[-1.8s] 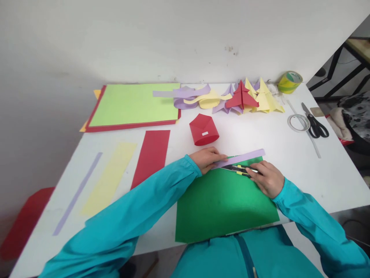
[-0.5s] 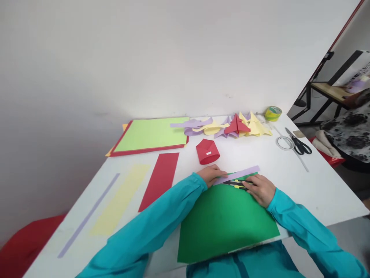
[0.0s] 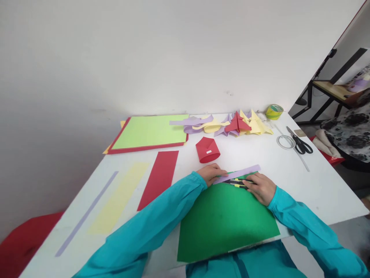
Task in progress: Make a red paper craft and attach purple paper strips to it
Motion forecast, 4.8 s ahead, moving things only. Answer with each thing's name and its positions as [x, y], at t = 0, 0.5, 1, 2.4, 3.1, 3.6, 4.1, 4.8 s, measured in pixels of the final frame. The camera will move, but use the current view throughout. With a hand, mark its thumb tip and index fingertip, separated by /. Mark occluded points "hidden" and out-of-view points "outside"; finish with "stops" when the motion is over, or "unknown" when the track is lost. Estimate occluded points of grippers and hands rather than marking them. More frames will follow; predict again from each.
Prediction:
black and yellow utility knife: [238, 183] [237, 183] [237, 183] [233, 184] [229, 195] [265, 156] [265, 152] [272, 155]
purple paper strip: [238, 174] [237, 174] [238, 174] [238, 174] [237, 174] [236, 174] [232, 174] [243, 161]
right hand: [248, 190]/[242, 183] [247, 189]/[242, 183] [247, 190]/[241, 183] [245, 191]/[238, 185] [241, 199]/[234, 194] [272, 164]/[269, 158] [270, 159]/[268, 152] [258, 160]/[256, 161]

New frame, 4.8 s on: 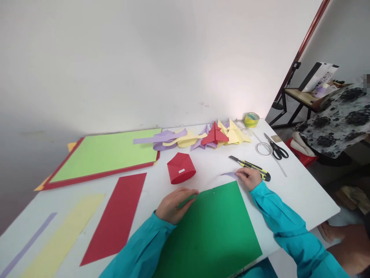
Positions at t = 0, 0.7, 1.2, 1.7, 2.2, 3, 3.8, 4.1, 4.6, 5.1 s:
red folded paper craft: [181, 168] [181, 168] [181, 168] [179, 163] [204, 185] [200, 175] [189, 178] stops
purple paper strip: [223, 175] [237, 162] stops
left hand: [193, 201]/[200, 193] [205, 188]/[208, 186] [190, 181]/[190, 180] [173, 174]/[176, 168] [193, 184]/[199, 185] [191, 185]/[194, 191] [196, 189]/[195, 187] stops
right hand: [237, 173]/[236, 174] [253, 161]/[252, 163] [251, 164]/[254, 161] [251, 165]/[252, 164] [209, 189]/[205, 185] [195, 189]/[191, 185] [199, 184]/[195, 183] stops

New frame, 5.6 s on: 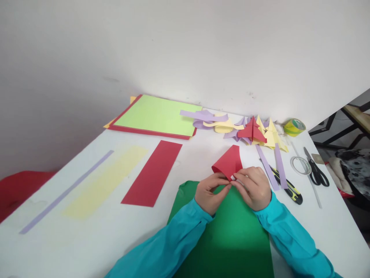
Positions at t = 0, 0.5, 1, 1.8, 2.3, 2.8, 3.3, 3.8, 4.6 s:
left hand: [232, 186]/[234, 185] [231, 183]/[232, 183] [230, 184]/[234, 185] [230, 185]/[234, 186] [230, 185]/[234, 186] [231, 185]/[235, 186] [231, 185]/[234, 185] [231, 185]/[234, 187] [220, 172]/[216, 172]
right hand: [234, 181]/[233, 176] [235, 180]/[234, 180] [234, 181]/[232, 179] [234, 182]/[232, 183] [235, 181]/[231, 182] [235, 182]/[232, 185] [236, 182]/[233, 184] [236, 182]/[233, 185] [252, 163]/[251, 165]

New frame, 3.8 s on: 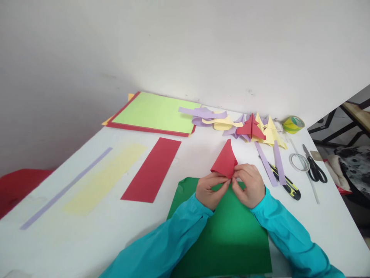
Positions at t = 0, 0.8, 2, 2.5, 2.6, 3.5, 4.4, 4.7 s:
red folded paper craft: [225, 161] [221, 158] [237, 164] [235, 170] [235, 170] [239, 168] [239, 165] [237, 165]
purple paper strip: [265, 164] [265, 164] [265, 164] [265, 164] [265, 164] [265, 164] [271, 159] [270, 163]
left hand: [230, 181]/[233, 183] [218, 168]/[215, 168] [231, 181]/[234, 178] [145, 164]/[147, 167] [128, 165]/[129, 169] [227, 172]/[224, 179] [228, 167]/[226, 166] [231, 170]/[228, 169]
right hand: [234, 178]/[232, 180] [251, 160]/[250, 162] [232, 177]/[232, 179] [249, 170]/[248, 171] [252, 166]/[252, 169] [282, 159]/[280, 159] [266, 161]/[265, 161] [257, 163]/[257, 162]

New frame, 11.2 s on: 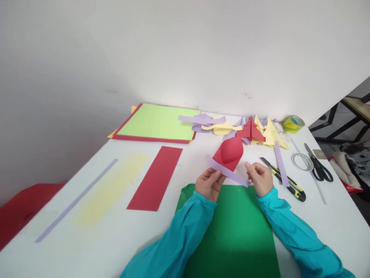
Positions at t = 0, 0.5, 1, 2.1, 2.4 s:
red folded paper craft: [229, 154] [227, 152] [229, 151] [232, 140] [254, 109]
purple paper strip: [227, 171] [225, 173] [227, 174] [233, 169] [252, 146]
left hand: [222, 170]/[216, 169] [228, 175]/[222, 165] [231, 175]/[227, 173] [233, 171]/[229, 165] [254, 149]/[247, 141]
right hand: [246, 163]/[249, 176] [229, 180]/[227, 177] [231, 175]/[231, 175] [235, 169]/[234, 165] [253, 148]/[248, 142]

